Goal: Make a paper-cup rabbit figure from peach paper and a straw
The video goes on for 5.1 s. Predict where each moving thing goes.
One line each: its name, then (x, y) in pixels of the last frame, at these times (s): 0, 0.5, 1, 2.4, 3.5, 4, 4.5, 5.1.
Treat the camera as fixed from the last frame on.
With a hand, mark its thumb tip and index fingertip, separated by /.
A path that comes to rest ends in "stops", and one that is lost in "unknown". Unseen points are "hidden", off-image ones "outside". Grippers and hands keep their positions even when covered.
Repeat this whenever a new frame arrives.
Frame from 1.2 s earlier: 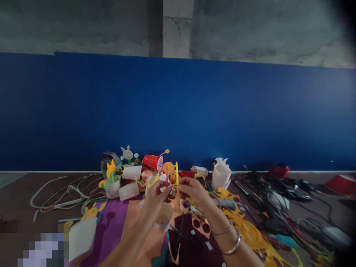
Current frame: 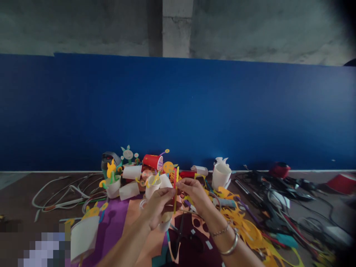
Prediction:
short red straw: (175, 182) (180, 185) (180, 185) (178, 184) (178, 188) (166, 179) stops
short yellow straw: (176, 189) (181, 189) (181, 189) (180, 194) (179, 197) (169, 187) stops
left hand: (176, 189)/(179, 192) (182, 197)/(183, 198) (184, 201)/(181, 196) (182, 194)/(184, 197) (180, 193)/(182, 196) (173, 186)/(174, 188) stops
right hand: (177, 183)/(178, 188) (179, 180)/(181, 188) (181, 178)/(183, 187) (176, 183)/(178, 189) (175, 186)/(179, 191) (182, 204)/(187, 211) (179, 242)/(185, 234) (179, 252)/(184, 228)

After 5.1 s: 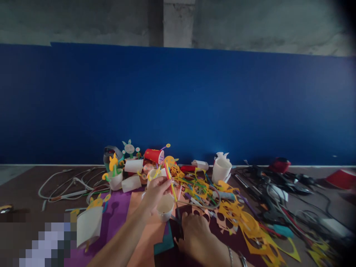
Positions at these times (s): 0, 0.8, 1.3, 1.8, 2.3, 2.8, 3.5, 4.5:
short red straw: (167, 173) (170, 175) (175, 177) (174, 177) (167, 173) (172, 175) (180, 187) (165, 170)
short yellow straw: (171, 182) (173, 183) (177, 184) (176, 183) (170, 179) (174, 183) (176, 203) (167, 176)
black-handled scissors: (178, 226) (208, 209) (192, 206) (192, 206) (196, 211) (187, 221) stops
left hand: (174, 180)/(174, 182) (176, 182)/(177, 182) (178, 186)/(180, 185) (178, 187)/(180, 185) (174, 179)/(176, 181) (177, 183)/(180, 186) (180, 194)/(182, 198) (169, 176)/(170, 175)
right hand: (179, 240)/(184, 218) (218, 217)/(205, 209) (203, 213)/(193, 211) (200, 214)/(196, 217) (198, 218)/(200, 205) (196, 228)/(190, 215) (186, 194)/(179, 189) (189, 184)/(190, 188)

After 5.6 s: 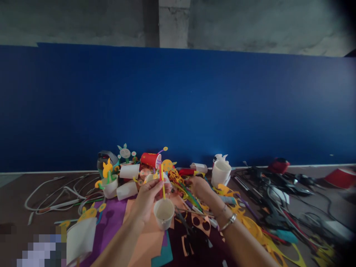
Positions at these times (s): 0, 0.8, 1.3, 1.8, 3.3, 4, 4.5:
short red straw: (161, 174) (161, 174) (159, 173) (159, 173) (156, 173) (150, 170) (147, 168)
short yellow straw: (163, 181) (163, 181) (161, 180) (161, 180) (159, 180) (153, 176) (150, 175)
white paper cup: (166, 182) (166, 182) (166, 182) (166, 182) (168, 175) (183, 178) (183, 178)
white paper cup with paper flowers: (151, 180) (151, 180) (151, 180) (151, 180) (151, 180) (153, 186) (169, 177)
left hand: (164, 182)/(167, 180) (165, 182)/(167, 180) (163, 180)/(165, 178) (163, 180)/(165, 178) (161, 179)/(162, 178) (156, 176)/(157, 175) (152, 174)/(153, 172)

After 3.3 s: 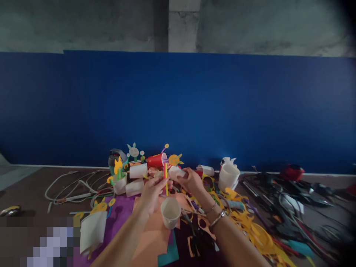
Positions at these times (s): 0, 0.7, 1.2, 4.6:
short red straw: (164, 172) (158, 169) (155, 167) (150, 165)
short yellow straw: (166, 179) (161, 175) (158, 173) (152, 171)
white paper cup: (176, 174) (196, 178) stops
white paper cup with paper flowers: (157, 179) (162, 183) (178, 176) (178, 177)
left hand: (168, 178)/(169, 178) (164, 174)/(164, 174) (161, 172)/(161, 171) (155, 170)/(156, 169)
right hand: (180, 177)/(183, 172) (174, 183)/(177, 182) (178, 178)/(182, 175) (156, 186)/(156, 180)

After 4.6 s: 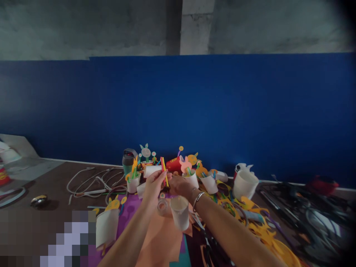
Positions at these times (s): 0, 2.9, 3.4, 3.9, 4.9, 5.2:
short red straw: (162, 165) (161, 165) (161, 164) (161, 164) (187, 150) (206, 160)
short yellow straw: (165, 172) (164, 169) (164, 169) (165, 170) (186, 154) (207, 164)
plain white paper cup: (180, 213) hidden hidden (204, 207) stops
long bent yellow straw: hidden hidden hidden (183, 177) (200, 160) (219, 158)
orange straw: hidden hidden hidden hidden (211, 176) (232, 174)
left hand: (168, 171)/(168, 170) (166, 172)/(165, 168) (167, 172)/(166, 167) (170, 171)/(168, 169) (198, 159)/(196, 156) (196, 166)/(207, 148)

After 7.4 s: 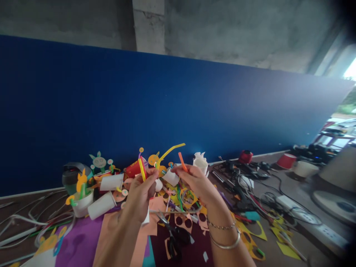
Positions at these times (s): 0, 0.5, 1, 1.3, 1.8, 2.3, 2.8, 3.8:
short red straw: (142, 168) (147, 174) (148, 176) (148, 176) (153, 176) (152, 177) stops
short yellow straw: (142, 170) (146, 176) (147, 177) (147, 178) (151, 178) (150, 178) (143, 175) (149, 179)
long bent yellow straw: (169, 151) (169, 160) (169, 161) (170, 161) (174, 165) (172, 164) (166, 160) (153, 170)
orange straw: (183, 164) hidden hidden hidden hidden (255, 173) (256, 150) (170, 170)
pale blue straw: hidden hidden hidden hidden hidden (252, 168) (230, 144) (172, 172)
left hand: (158, 171)/(156, 177) (160, 176)/(159, 182) (160, 179)/(160, 183) (160, 178)/(160, 182) (164, 182)/(163, 186) (165, 181)/(164, 185) (154, 176)/(153, 176) (149, 179)/(153, 183)

